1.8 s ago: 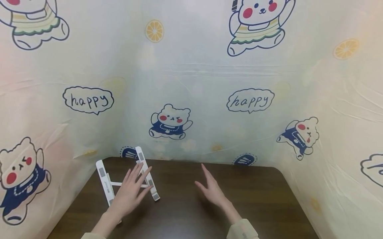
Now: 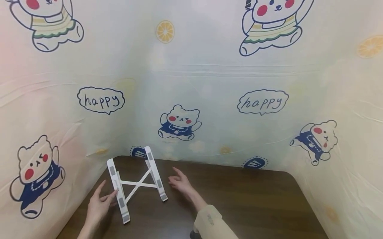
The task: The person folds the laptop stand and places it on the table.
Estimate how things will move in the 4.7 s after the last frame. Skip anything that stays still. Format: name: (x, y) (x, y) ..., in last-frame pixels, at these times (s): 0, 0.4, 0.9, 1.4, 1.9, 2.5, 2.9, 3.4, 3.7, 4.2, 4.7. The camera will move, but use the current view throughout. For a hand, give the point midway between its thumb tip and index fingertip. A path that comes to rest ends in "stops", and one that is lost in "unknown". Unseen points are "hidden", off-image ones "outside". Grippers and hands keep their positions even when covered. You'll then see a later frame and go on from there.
white folding laptop stand: (138, 185) (138, 184) (139, 185) (143, 188) (146, 190) (153, 190) (156, 190) (159, 191) (162, 190) (165, 190) (170, 189)
left hand: (103, 186) (107, 187) (108, 187) (112, 188) (116, 189) (125, 188) (128, 187) (131, 186) (135, 185) (139, 185) (145, 184)
right hand: (165, 174) (155, 178) (153, 172) (156, 176) (158, 176) (166, 177) (169, 179) (171, 180) (174, 180) (178, 181) (183, 182)

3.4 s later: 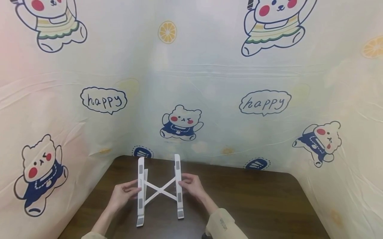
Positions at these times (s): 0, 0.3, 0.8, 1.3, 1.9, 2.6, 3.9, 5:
white folding laptop stand: (160, 191) (163, 190) (167, 189) (172, 189) (176, 189) (182, 189) (187, 189) (192, 186)
left hand: (133, 185) (136, 184) (141, 184) (147, 183) (151, 183) (158, 182) (164, 182) (172, 181)
right hand: (173, 180) (176, 180) (179, 181) (185, 182) (189, 182) (196, 183) (201, 184) (201, 183)

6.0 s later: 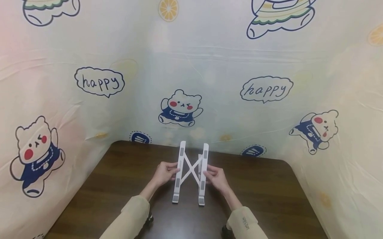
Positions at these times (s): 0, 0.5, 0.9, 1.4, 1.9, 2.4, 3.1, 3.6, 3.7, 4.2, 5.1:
white folding laptop stand: (191, 172) (194, 172) (195, 172) (197, 173) (198, 173) stops
left hand: (173, 167) (177, 167) (181, 167) (184, 167) (187, 168) (189, 168) (191, 169) stops

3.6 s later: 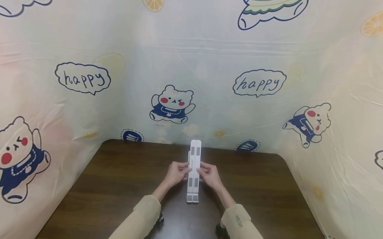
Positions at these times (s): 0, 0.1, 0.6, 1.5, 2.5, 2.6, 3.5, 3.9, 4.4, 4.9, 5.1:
left hand: (185, 166) (185, 166) (186, 166) (186, 166) (183, 180) (183, 181) (184, 185) stops
right hand: (192, 166) (192, 166) (193, 166) (193, 166) (198, 149) (197, 148) (195, 149) (195, 149) (195, 149) (197, 150) (197, 151)

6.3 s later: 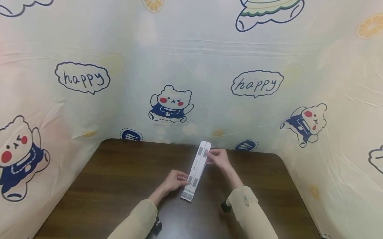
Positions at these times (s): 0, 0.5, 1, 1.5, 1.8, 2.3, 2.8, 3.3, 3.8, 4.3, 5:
left hand: (183, 181) (182, 180) (182, 181) (182, 180) (181, 179) (179, 177) (178, 176) (177, 175) (175, 175) (170, 181) (168, 181)
right hand: (200, 153) (202, 154) (202, 154) (202, 154) (202, 155) (201, 155) (201, 155) (202, 157) (202, 154) (206, 148) (206, 149)

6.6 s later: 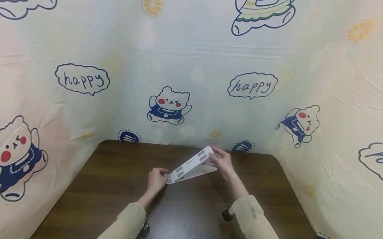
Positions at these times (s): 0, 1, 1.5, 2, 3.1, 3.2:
right hand: (204, 151) (205, 154) (205, 154) (206, 154) (204, 158) (205, 159)

